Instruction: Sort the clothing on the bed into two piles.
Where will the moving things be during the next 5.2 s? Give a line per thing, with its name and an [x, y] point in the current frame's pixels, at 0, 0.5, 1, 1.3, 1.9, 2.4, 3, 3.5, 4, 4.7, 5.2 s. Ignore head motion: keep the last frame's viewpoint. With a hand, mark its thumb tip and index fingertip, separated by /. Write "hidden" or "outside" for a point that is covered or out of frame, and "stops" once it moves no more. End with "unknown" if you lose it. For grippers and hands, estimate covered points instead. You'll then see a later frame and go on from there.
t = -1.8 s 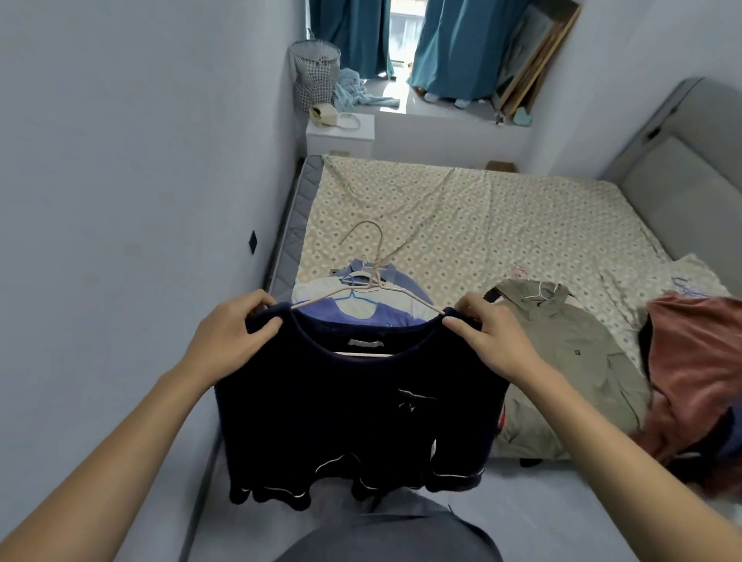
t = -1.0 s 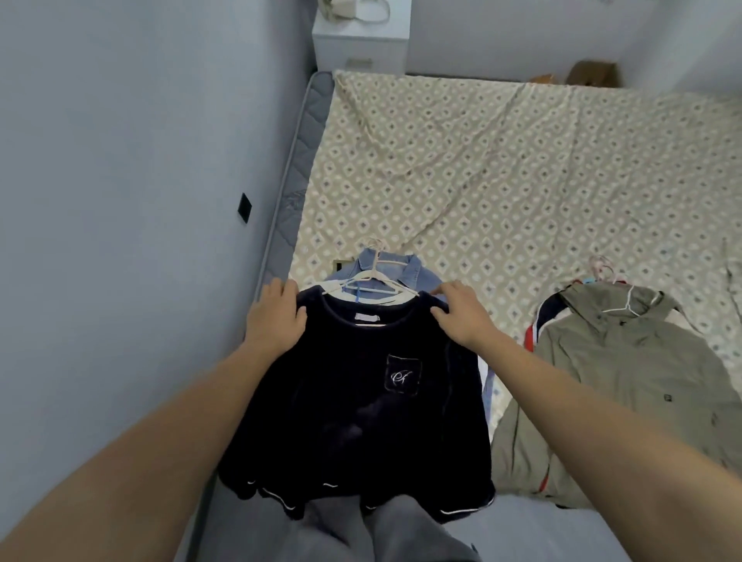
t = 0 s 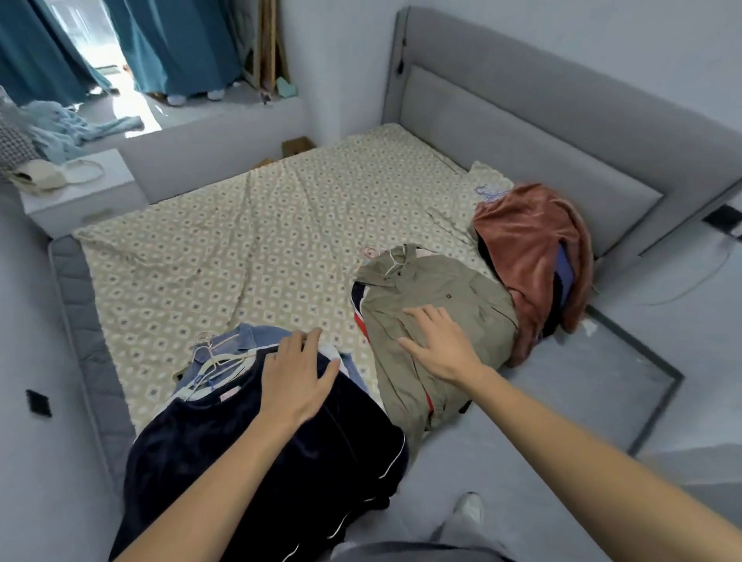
olive zip jacket on hanger: [435, 324] [435, 324] [435, 324] [435, 324] [435, 324] [438, 317] [454, 277] [449, 236] [396, 231] [326, 445] outside
left hand: [337, 355]/[318, 331] [436, 298]/[409, 287] [434, 262]/[411, 259] [419, 250]/[397, 255] [390, 279]/[376, 284] [395, 274]/[385, 289] [406, 224]/[394, 245] [398, 161]/[375, 191] [361, 163]/[323, 211] [143, 401]/[48, 530] outside
right hand: [399, 337]/[404, 313] [501, 292]/[498, 273] [485, 248]/[481, 234] [464, 237]/[460, 227] [424, 264]/[419, 255] [425, 260]/[420, 258] [445, 208]/[457, 203] [447, 144]/[454, 139] [435, 128]/[446, 135] [376, 288]/[408, 274] outside/[454, 495]

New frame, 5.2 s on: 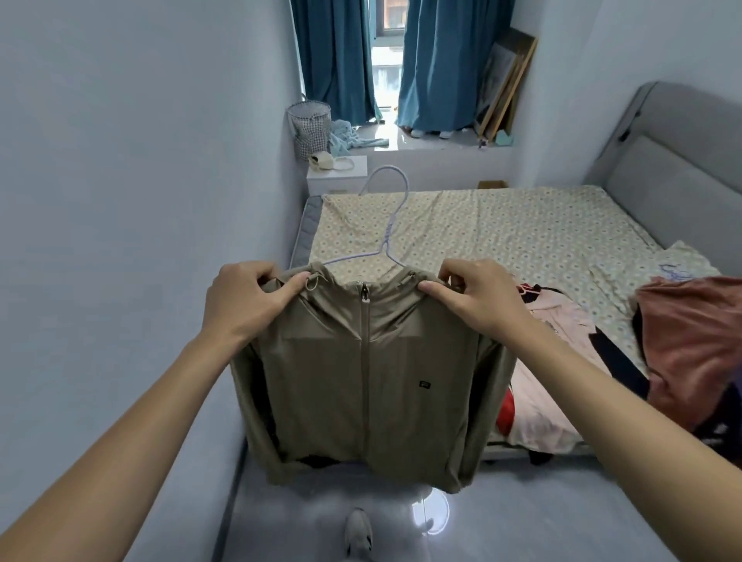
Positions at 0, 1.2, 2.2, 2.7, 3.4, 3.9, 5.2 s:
olive zip jacket on hanger: [365, 388] [358, 369] [344, 378] stops
pink cat T-shirt on hanger: [551, 377] [551, 377] [551, 377] [551, 377] [551, 377] [539, 361] [532, 203]
left hand: [307, 277]/[258, 296] [323, 259]/[309, 269] [433, 260]/[424, 259] [516, 264]/[499, 265] [517, 297]/[499, 294] [518, 300]/[502, 303] [492, 151]/[476, 165]
right hand: [425, 283]/[450, 291] [377, 267]/[387, 269] [475, 270]/[481, 266] [564, 272]/[564, 264] [550, 294]/[548, 287] [554, 298]/[558, 297] [555, 153]/[576, 157]

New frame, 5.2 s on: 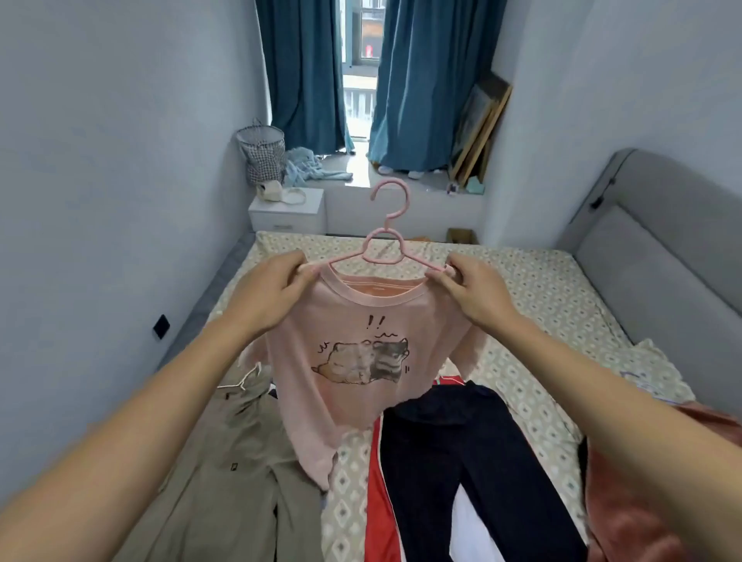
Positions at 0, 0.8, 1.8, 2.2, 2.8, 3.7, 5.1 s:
pink cat T-shirt on hanger: [362, 362] [143, 432] [160, 530] [197, 511] [210, 502] [215, 453] [215, 453]
left hand: [316, 266]/[295, 283] outside [61, 416]/[41, 431] [130, 394]/[112, 407] [144, 387]/[148, 387] [318, 472]/[329, 436] [425, 382]/[409, 377]
right hand: [429, 270]/[458, 282] [187, 325]/[220, 347] [179, 422]/[197, 436] [232, 404]/[234, 402] [232, 396]/[247, 388] [372, 551]/[407, 524] [484, 391]/[489, 384]

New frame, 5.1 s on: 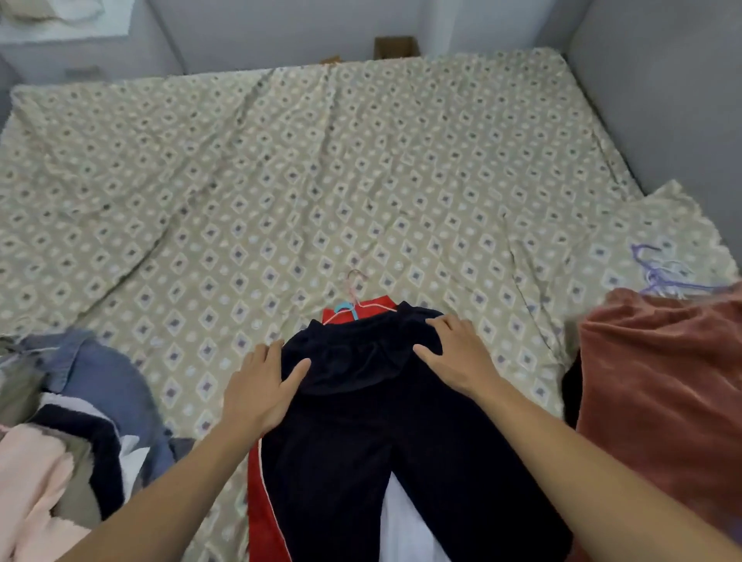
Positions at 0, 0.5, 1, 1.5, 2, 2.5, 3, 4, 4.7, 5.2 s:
navy track pants on hanger: [388, 435] [388, 435] [385, 422] [386, 428] [425, 482] outside outside outside outside outside
left hand: [304, 357]/[284, 342] [319, 346]/[300, 348] [319, 347]/[302, 352] [311, 346]/[291, 363] [286, 369]/[259, 404] outside unknown
right hand: [417, 343]/[428, 321] [410, 323]/[419, 313] [415, 328]/[425, 316] [422, 338]/[429, 324] [487, 324]/[494, 351] outside unknown

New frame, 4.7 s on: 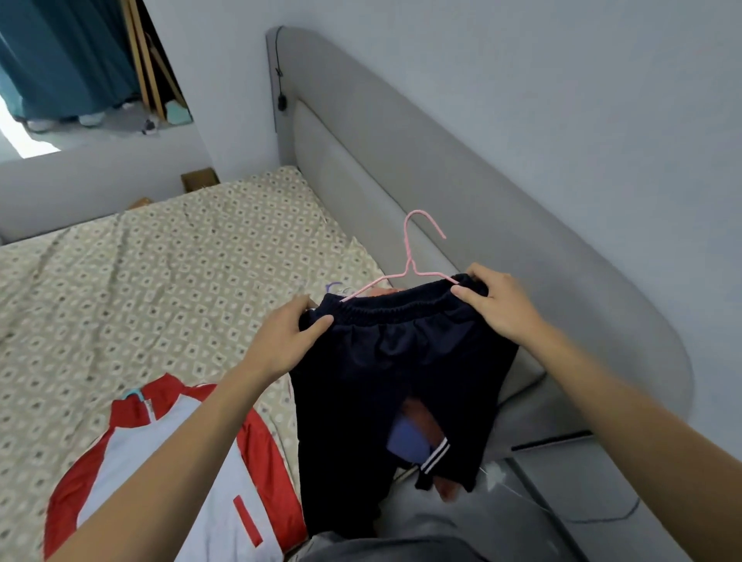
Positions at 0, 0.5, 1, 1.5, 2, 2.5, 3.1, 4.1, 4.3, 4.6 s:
navy track pants on hanger: [388, 382] [375, 374] [373, 378] [363, 358] stops
red and white track jacket on hanger: [174, 487] [174, 487] [174, 487] [174, 487] [174, 487] [174, 487] [132, 488] outside outside outside
left hand: [329, 317]/[317, 324] [312, 317]/[303, 322] [302, 323]/[291, 318] [210, 376]/[193, 374] [80, 464]/[69, 466] [95, 450]/[89, 451] [63, 438]/[56, 461] outside unknown
right hand: [453, 289]/[468, 295] [393, 280]/[401, 280] [374, 287]/[374, 277] [276, 332]/[273, 319] [180, 392]/[183, 375] [168, 413]/[187, 394] [138, 397]/[158, 385] outside outside outside

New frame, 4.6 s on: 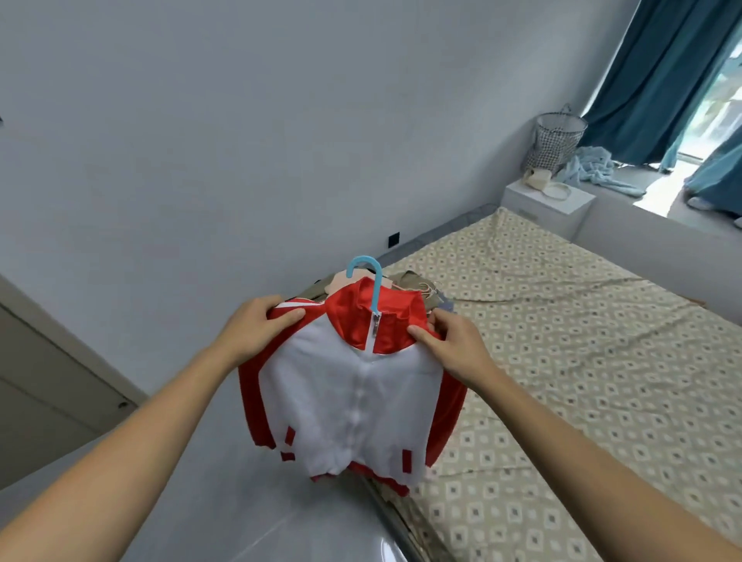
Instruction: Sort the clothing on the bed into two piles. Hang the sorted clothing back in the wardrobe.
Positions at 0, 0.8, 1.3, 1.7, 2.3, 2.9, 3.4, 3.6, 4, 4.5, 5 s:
red and white track jacket on hanger: [354, 394] [326, 331] [343, 324] [354, 325] [349, 335] [349, 335] [349, 335] hidden hidden hidden hidden
left hand: [304, 308]/[295, 317] [298, 266]/[287, 266] [352, 259]/[342, 261] [364, 257]/[360, 256] [383, 265]/[394, 261] [423, 354]/[452, 345] [567, 476]/[607, 469] [640, 551]/[681, 543] outside outside outside
right hand: [410, 327]/[437, 339] [366, 308]/[377, 313] [398, 302]/[401, 304] [411, 293]/[417, 298] [410, 305]/[427, 309] [450, 426]/[488, 443] outside outside outside outside outside

